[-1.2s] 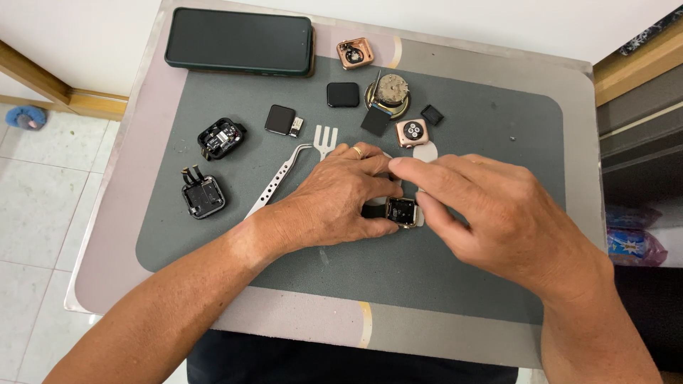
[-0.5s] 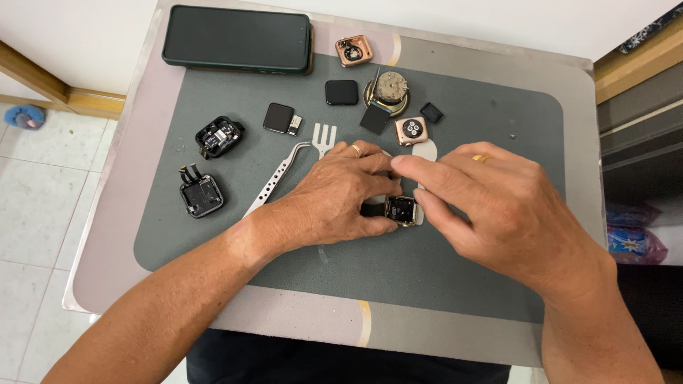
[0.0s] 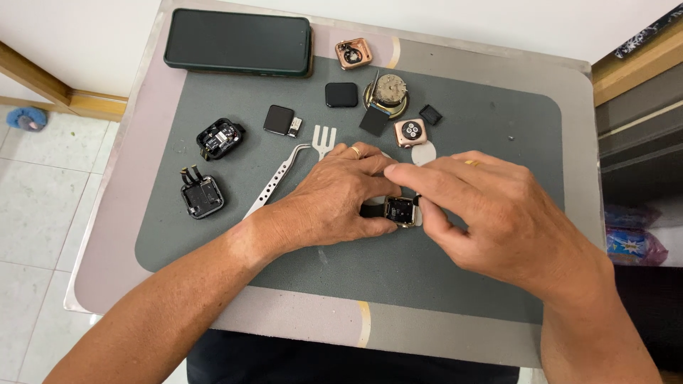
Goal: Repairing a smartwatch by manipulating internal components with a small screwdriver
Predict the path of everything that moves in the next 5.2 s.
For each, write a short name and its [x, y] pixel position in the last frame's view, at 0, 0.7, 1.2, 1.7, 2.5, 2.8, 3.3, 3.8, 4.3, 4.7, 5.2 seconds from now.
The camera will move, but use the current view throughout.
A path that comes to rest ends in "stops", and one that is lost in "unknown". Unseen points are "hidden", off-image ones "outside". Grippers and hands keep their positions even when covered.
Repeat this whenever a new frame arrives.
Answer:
small black screwdriver: [417, 198] [426, 196] [428, 186] [418, 197] [423, 193] [427, 195] [434, 191] [440, 189] [431, 195] stops

